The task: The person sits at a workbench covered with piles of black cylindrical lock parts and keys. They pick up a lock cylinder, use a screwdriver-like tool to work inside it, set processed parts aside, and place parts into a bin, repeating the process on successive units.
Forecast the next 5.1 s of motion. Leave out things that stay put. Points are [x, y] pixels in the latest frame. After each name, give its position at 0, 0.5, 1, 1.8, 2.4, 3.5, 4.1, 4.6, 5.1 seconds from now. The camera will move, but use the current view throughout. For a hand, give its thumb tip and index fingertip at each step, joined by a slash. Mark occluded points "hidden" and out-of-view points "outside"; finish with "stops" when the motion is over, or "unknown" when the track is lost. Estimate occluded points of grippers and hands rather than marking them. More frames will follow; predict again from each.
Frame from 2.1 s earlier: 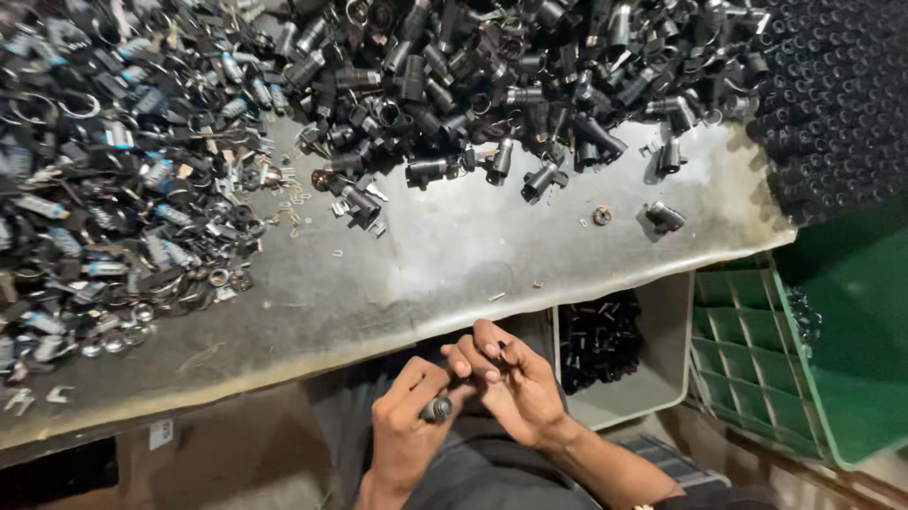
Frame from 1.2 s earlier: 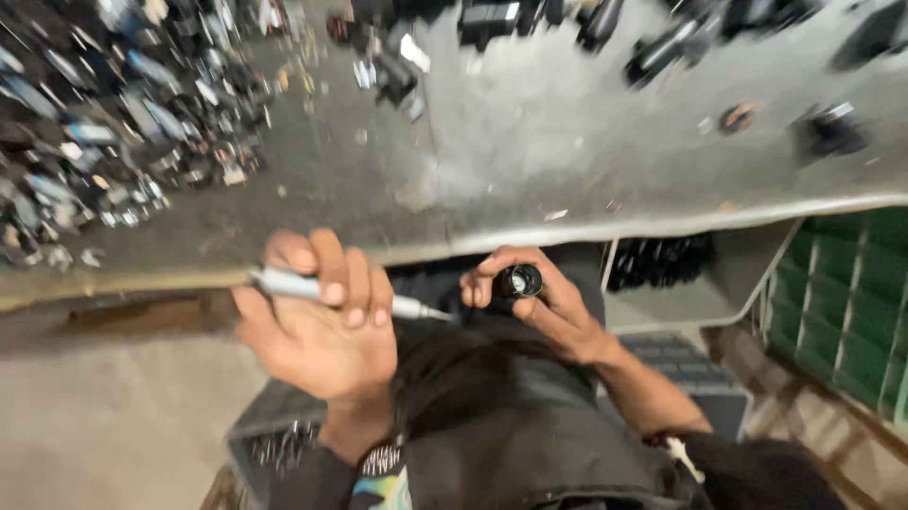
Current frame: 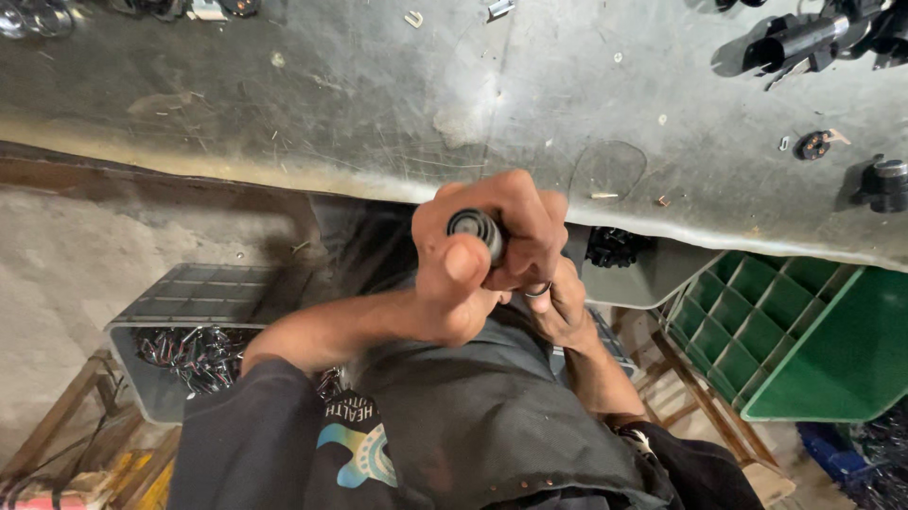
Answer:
silver screwdriver: [475, 234] [501, 240] [494, 205] [490, 248] [537, 244] [411, 304] [353, 239] [442, 184] outside
black lock cylinder housing: [536, 289] [531, 312] [527, 331] hidden hidden hidden [561, 178] [518, 130] [535, 96]
left hand: [448, 257]/[514, 263] [517, 248]/[539, 262] [484, 221]/[515, 265] [481, 258]/[518, 296] [523, 280]/[553, 282] [459, 309]/[455, 324] [442, 223]/[395, 223] [477, 180]/[457, 143] unknown
right hand: [536, 301]/[512, 272] [525, 299]/[512, 273] [516, 336]/[497, 301] [516, 345]/[503, 313] [488, 351]/[479, 320] [498, 352]/[497, 320] [603, 185]/[541, 170] [559, 136]/[512, 83] [582, 100]/[533, 53]

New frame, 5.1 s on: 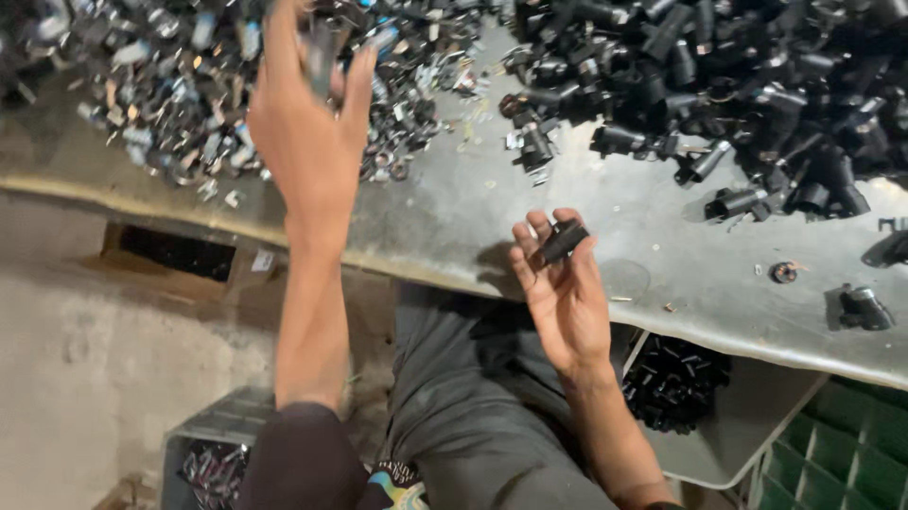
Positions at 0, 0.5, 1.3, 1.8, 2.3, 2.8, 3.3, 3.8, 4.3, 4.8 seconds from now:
silver screwdriver: [321, 60] [506, 288] [530, 266] [517, 297] [579, 311] [536, 266] [522, 263] [555, 314] [565, 324] [567, 357]
black lock cylinder housing: [562, 241] [585, 264] hidden hidden hidden hidden hidden hidden hidden hidden
black lock cylinder housing: [738, 203] [738, 203] [738, 203] [663, 244] [645, 306] [709, 292] [624, 309] [637, 304] [645, 306] [642, 329]
bunch of black-headed keys: hidden hidden hidden [711, 216] [600, 303] [554, 259] [567, 235] stops
silver lock face cap: hidden hidden hidden hidden [623, 299] [716, 284] [620, 297] [635, 296] [644, 297] [641, 321]
left hand: [368, 55]/[314, 17] [541, 274]/[543, 261] [566, 254]/[564, 241] [551, 286]/[551, 273] [614, 306]/[614, 277] [557, 257]/[566, 238] [513, 250]/[528, 256] [538, 326]/[567, 287] [549, 339]/[575, 296] [549, 376]/[582, 328]
right hand: [594, 243]/[559, 217] [615, 269]/[580, 236] [769, 372]/[805, 367] [664, 262]/[659, 234] [653, 316]/[663, 286] [720, 305]/[735, 273] [608, 313]/[641, 291] [642, 313]/[631, 286] [650, 310]/[637, 290] [628, 309]/[625, 320]

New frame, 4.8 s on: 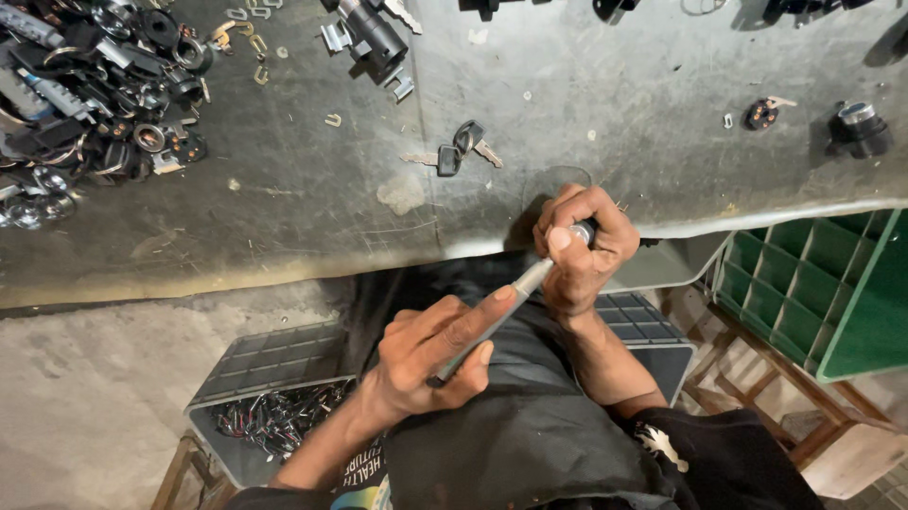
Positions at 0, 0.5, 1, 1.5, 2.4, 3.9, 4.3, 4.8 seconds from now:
silver screwdriver: [494, 319] [501, 321] [496, 321] [497, 315] [504, 322] [505, 327] [498, 342] [501, 340]
black lock cylinder housing: [582, 234] [579, 244] [573, 242] [569, 241] [564, 252] [560, 319] [564, 329] [565, 318]
silver lock face cap: [577, 234] [575, 240] [569, 234] [564, 228] [563, 247] [563, 312] [565, 329] [561, 322]
left hand: [482, 339]/[502, 287] [491, 335]/[508, 299] [489, 339]/[501, 298] [501, 328]/[505, 295] [498, 365]/[502, 296] [485, 345]/[498, 303] [490, 361]/[488, 322] [490, 362]/[489, 324]
right hand: [558, 229]/[559, 231] [561, 232]/[550, 241] [554, 225]/[545, 234] [548, 219]/[541, 230] [612, 218]/[556, 237] [524, 359]/[541, 318] [545, 384]/[535, 346] [557, 350]/[548, 348]

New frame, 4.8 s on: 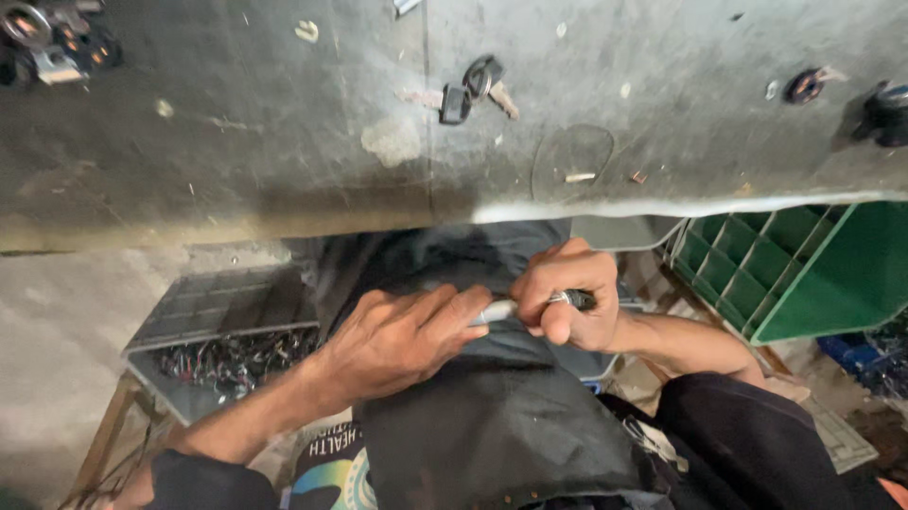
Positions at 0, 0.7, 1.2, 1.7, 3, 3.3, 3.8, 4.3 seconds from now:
silver screwdriver: [490, 312] [517, 256] [519, 230] [531, 234] [494, 220] [498, 234] [512, 221] [531, 223]
black lock cylinder housing: [573, 300] [585, 224] [600, 198] [613, 202] [583, 188] [586, 196] [570, 191] [589, 197]
silver lock face cap: [560, 299] [581, 222] hidden hidden [577, 185] [581, 194] [567, 188] [580, 200]
left hand: [476, 334]/[478, 294] [514, 279]/[506, 244] [522, 244]/[512, 215] [536, 247]/[523, 221] [498, 232]/[496, 228] [499, 244]/[494, 231] [515, 242]/[502, 221] [539, 235]/[524, 227]
right hand: [558, 331]/[539, 322] [604, 256]/[580, 203] [588, 153]/[579, 191] [604, 147]/[583, 198] [593, 178]/[556, 193] [657, 160]/[565, 191] [640, 161]/[567, 181] [671, 158]/[584, 199]

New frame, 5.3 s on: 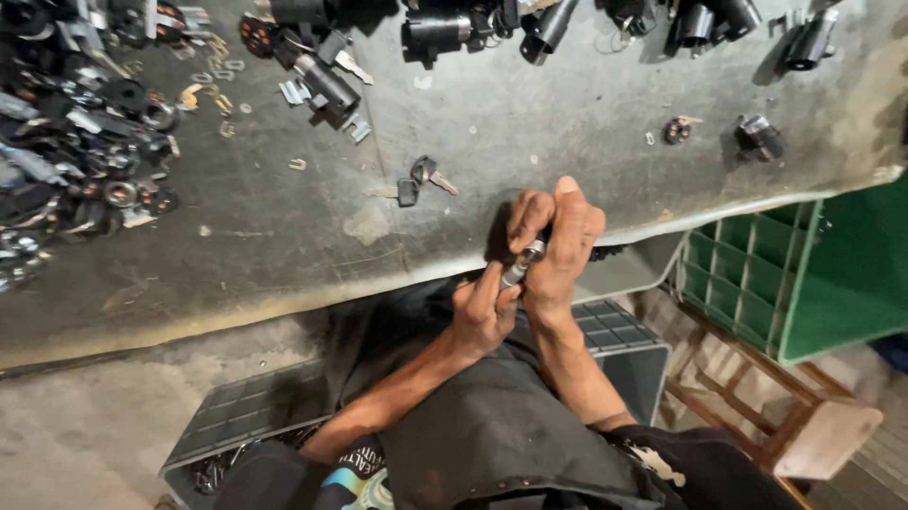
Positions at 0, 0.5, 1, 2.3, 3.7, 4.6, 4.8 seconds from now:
silver screwdriver: [512, 275] [516, 278] [478, 270] [404, 185] [478, 231] [316, 334] [314, 400]
black lock cylinder housing: [539, 245] [546, 253] [530, 227] [522, 172] [513, 208] [506, 279] [492, 297]
bunch of black-headed keys: [416, 181] [416, 181] [416, 181] [416, 181] hidden hidden [497, 247]
silver lock face cap: [533, 252] [542, 260] [491, 251] [311, 204] stops
left hand: [525, 277]/[513, 258] [526, 286]/[514, 257] [483, 283]/[478, 270] [417, 199]/[401, 168] [458, 234]/[473, 216] [330, 340]/[302, 327] [270, 388]/[308, 342]
right hand: [574, 189]/[538, 241] [558, 204]/[531, 247] [575, 183]/[516, 226] [499, 178]/[522, 158] [511, 195]/[496, 197] [509, 300]/[473, 250] [502, 321]/[456, 278]

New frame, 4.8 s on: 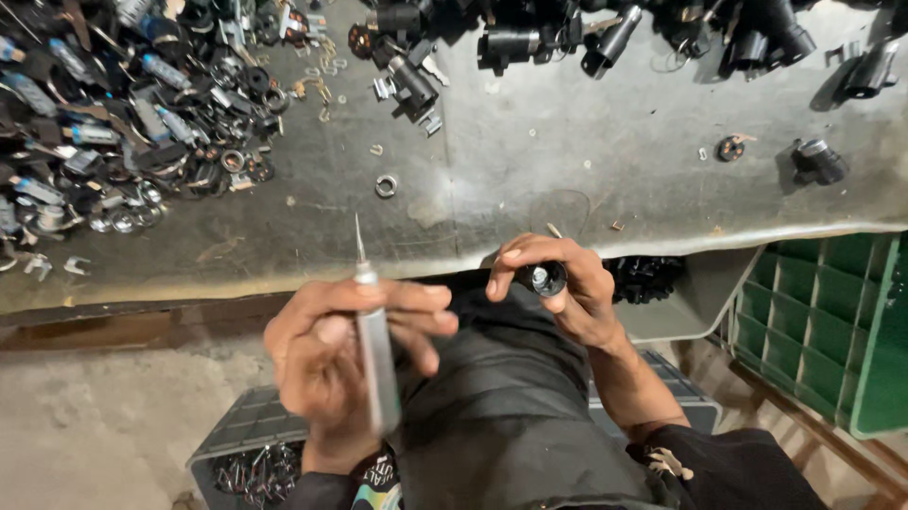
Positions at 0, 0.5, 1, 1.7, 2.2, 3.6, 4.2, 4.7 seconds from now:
silver screwdriver: [375, 340] [382, 388] [437, 371] [462, 343] [461, 341] [469, 320] [437, 364] [455, 369]
black lock cylinder housing: [545, 278] [536, 312] [536, 313] [554, 330] hidden hidden hidden hidden
bunch of black-headed keys: [553, 231] [510, 269] [520, 269] hidden hidden hidden hidden hidden
left hand: [340, 320]/[375, 289] [387, 385]/[426, 340] [509, 343]/[497, 314] [524, 309]/[515, 293] [514, 327]/[490, 309] [505, 318]/[483, 313] [493, 327]/[475, 333] [509, 335]/[499, 334]
right hand: [553, 300]/[511, 258] [541, 335]/[501, 297] [536, 327]/[509, 300] [544, 337]/[524, 310] [537, 345]/[530, 339] [537, 346]/[524, 338] [569, 369]/[549, 355] [558, 352]/[545, 343]

